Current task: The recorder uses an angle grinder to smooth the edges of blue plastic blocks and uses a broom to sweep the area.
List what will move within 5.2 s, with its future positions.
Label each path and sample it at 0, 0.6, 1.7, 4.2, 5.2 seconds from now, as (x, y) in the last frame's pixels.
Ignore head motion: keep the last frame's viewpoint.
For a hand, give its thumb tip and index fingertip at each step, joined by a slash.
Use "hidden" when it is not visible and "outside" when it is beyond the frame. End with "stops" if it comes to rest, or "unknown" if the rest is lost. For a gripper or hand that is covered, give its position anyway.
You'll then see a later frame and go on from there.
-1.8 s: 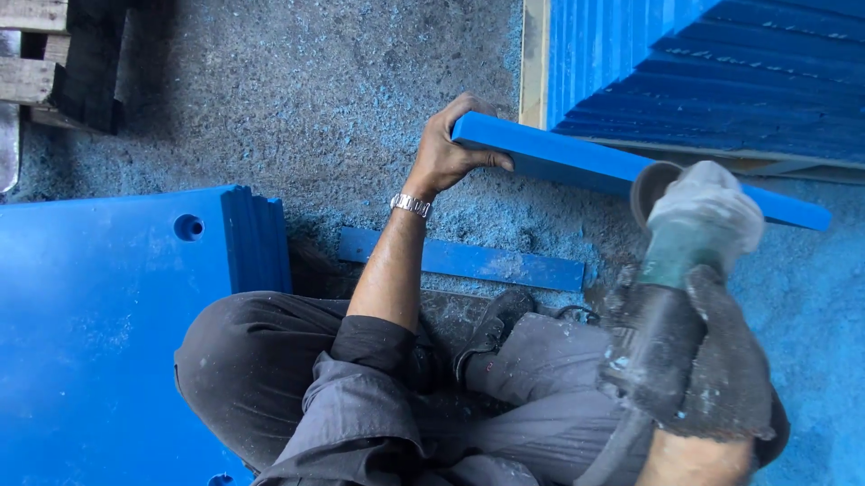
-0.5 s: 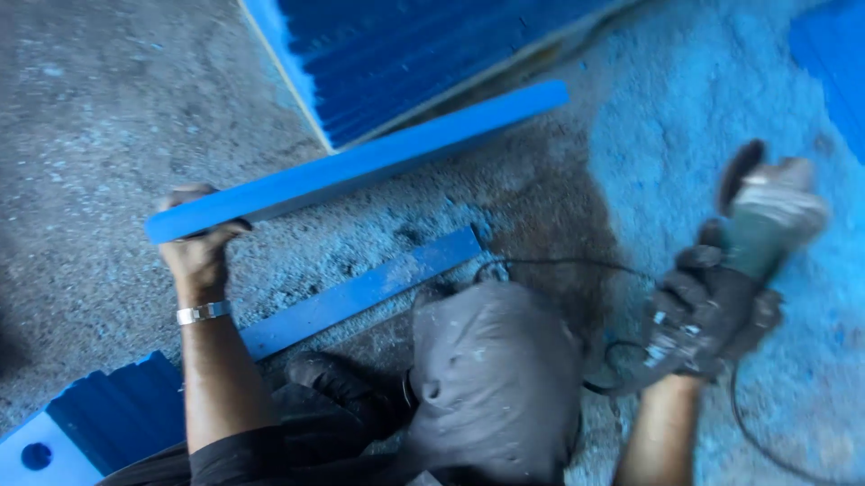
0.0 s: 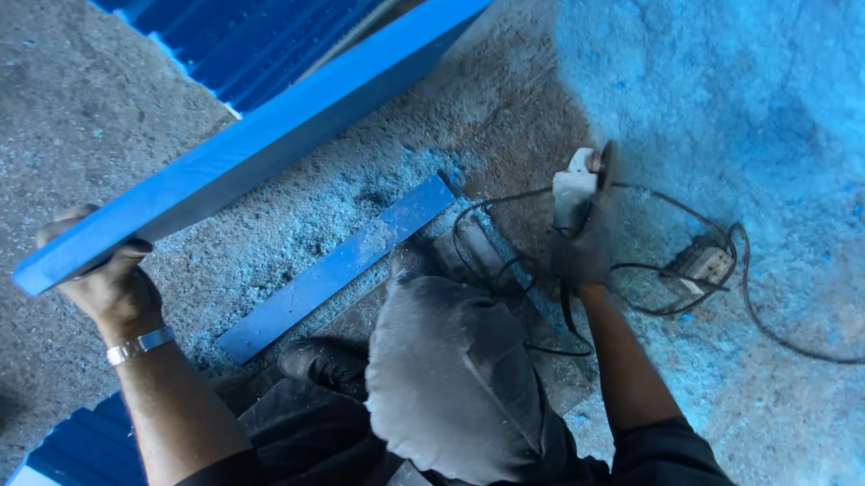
angle grinder: (577, 209) (577, 228) (551, 229) hidden hidden
blue plastic slab with corner holes: (277, 142) (262, 139) (339, 189) outside outside
left hand: (148, 249)/(93, 230) (110, 254)/(93, 250) (194, 270)/(120, 261) outside outside
right hand: (552, 228)/(584, 203) (557, 261)/(597, 238) (553, 175)/(548, 174) outside outside

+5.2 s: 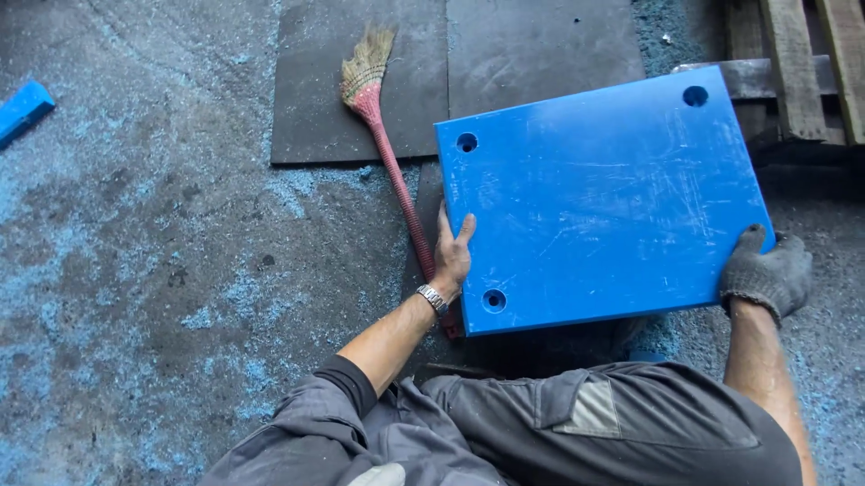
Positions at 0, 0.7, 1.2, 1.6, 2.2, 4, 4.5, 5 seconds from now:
blue plastic slab with corner holes: (601, 200) (675, 228) (794, 358) stops
left hand: (471, 213)/(445, 196) (468, 121)/(468, 116) (438, 100)/(453, 120) outside outside outside outside outside
right hand: (755, 233)/(778, 245) (816, 425)/(784, 414) (799, 448)/(794, 427) outside unknown

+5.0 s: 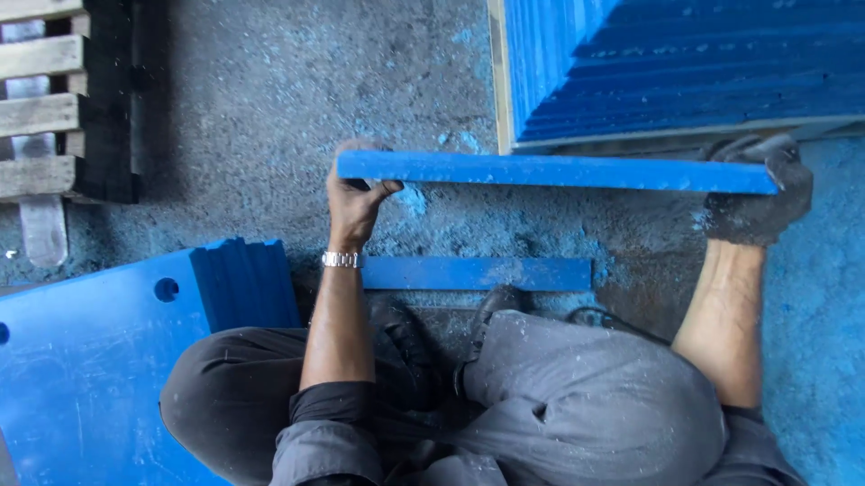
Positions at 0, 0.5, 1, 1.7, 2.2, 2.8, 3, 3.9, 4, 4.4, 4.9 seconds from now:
angle grinder: hidden hidden (683, 363) (693, 368) (779, 353) (824, 303) (812, 292) (782, 270) (794, 276) (790, 275) (759, 271)
blue plastic slab with corner holes: (557, 173) (525, 158) (571, 151) (589, 141) (527, 142) (513, 145) stops
left hand: (403, 184)/(376, 146) (535, 179)/(540, 131) (566, 156)/(549, 110) (557, 157)/(554, 114) (562, 155)/(544, 114) (546, 166)/(543, 121) (546, 166)/(540, 123) (537, 165)/(544, 123) (537, 165)/(544, 121) (540, 164)/(544, 125) (543, 162)/(544, 126)
right hand: (774, 157)/(751, 163) (767, 142)/(745, 137) (679, 396)/(707, 407) (658, 375)/(702, 384) (780, 376)/(772, 349) (826, 345)/(768, 294) (813, 313)/(801, 269) (779, 293)/(772, 269) (796, 297)/(781, 267) (789, 293)/(776, 268) (756, 295)/(746, 269)

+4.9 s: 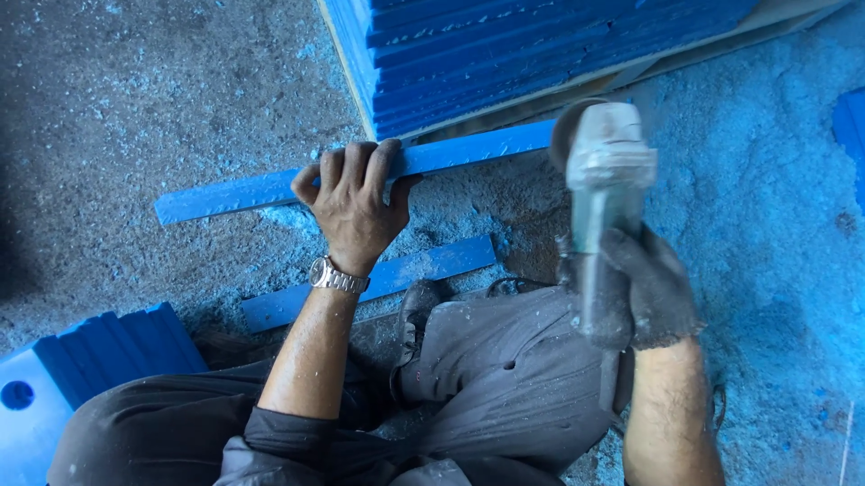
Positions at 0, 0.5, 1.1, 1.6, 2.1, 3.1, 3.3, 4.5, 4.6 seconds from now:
angle grinder: (605, 219) (591, 224) (584, 210) (593, 228) (542, 221) (525, 208) (560, 200) (520, 194) (501, 198)
blue plastic slab with corner holes: (372, 169) (370, 169) (370, 167) (380, 172) (378, 173) (397, 159) (404, 153) stops
left hand: (405, 175)/(390, 143) (402, 176)/(389, 140) (399, 180)/(393, 143) (408, 180)/(394, 147) (396, 182)/(389, 144) (364, 178)/(346, 142) (345, 176)/(299, 145) (320, 186)/(229, 165) (322, 187)/(232, 167)
right hand: (610, 240)/(602, 220) (595, 247)/(591, 222) (592, 227)/(585, 204) (605, 246)/(587, 227) (542, 248)/(556, 210) (533, 229)/(543, 198) (563, 213)/(563, 196) (526, 204)/(529, 189) (506, 212)/(509, 190)

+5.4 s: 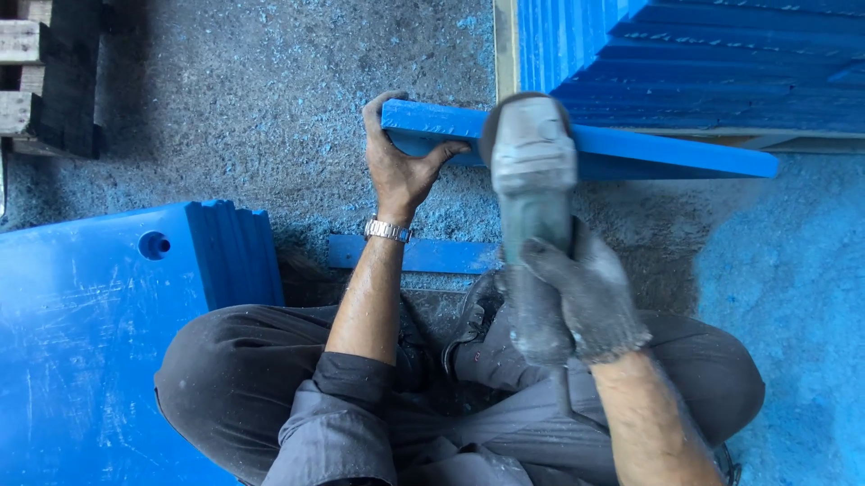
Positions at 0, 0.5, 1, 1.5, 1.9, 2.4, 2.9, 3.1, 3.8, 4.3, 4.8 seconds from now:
angle grinder: (534, 223) (534, 210) (517, 215) (520, 216) (503, 204) (482, 193) (580, 225) (498, 221) (734, 263) (776, 296) (798, 313)
blue plastic slab with corner holes: (578, 146) (584, 139) (592, 144) (582, 139) (571, 135) (572, 138) (560, 136) (582, 150) (561, 162) (548, 160) (552, 151)
left hand: (466, 146)/(396, 93) (463, 141)/(397, 91) (457, 141)/(402, 97) (456, 140)/(400, 95) (453, 138)/(399, 95) (451, 136)/(398, 94) (465, 143)/(406, 97) (457, 142)/(403, 100) (447, 155)/(393, 112) (576, 178)/(620, 142) (670, 190)/(665, 149)
right hand: (536, 248)/(540, 221) (539, 226)/(539, 206) (519, 236)/(520, 210) (520, 238)/(525, 212) (497, 218)/(496, 197) (475, 205)/(481, 180) (588, 234)/(581, 205) (500, 239)/(496, 219) (774, 258)/(744, 232) (811, 298)/(774, 268) (845, 320)/(776, 288)

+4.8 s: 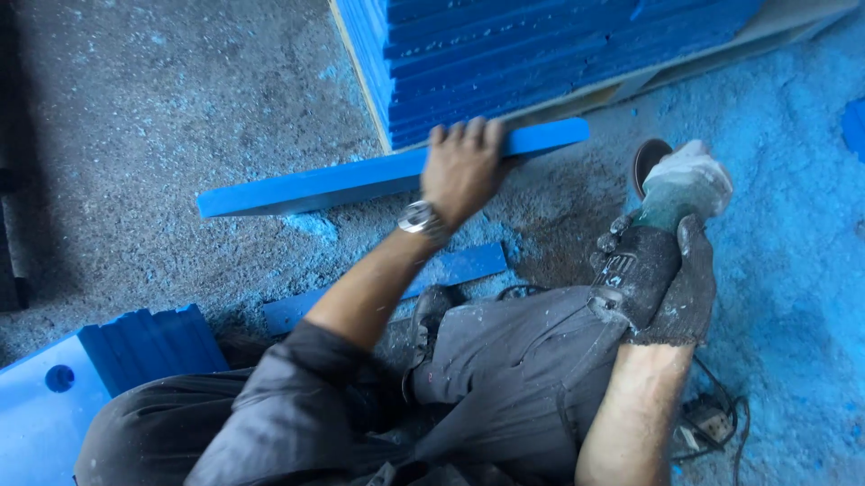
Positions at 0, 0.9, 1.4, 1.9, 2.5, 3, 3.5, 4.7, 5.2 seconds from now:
angle grinder: (662, 229) (659, 228) (672, 233) (673, 259) (645, 203) (622, 200) (624, 202) (658, 209) (602, 217)
blue plastic slab with corner holes: (395, 170) (362, 158) (452, 83) (382, 134) (396, 153) (401, 159) (399, 161) (408, 162) (401, 163)
left hand: (512, 161)/(491, 129) (518, 111)/(510, 70) (339, 73)/(299, 12) (282, 153)/(240, 128) (308, 199)/(269, 174) (312, 207)/(275, 183) (314, 208)/(277, 183) (320, 208)/(285, 184) (322, 208)/(284, 181)
right hand: (697, 221)/(638, 213) (687, 229)/(645, 211) (709, 268)/(655, 245) (706, 295)/(652, 265) (657, 228)/(646, 200) (634, 227)/(625, 197) (640, 224)/(617, 203) (678, 230)/(649, 202) (614, 241)/(601, 216)

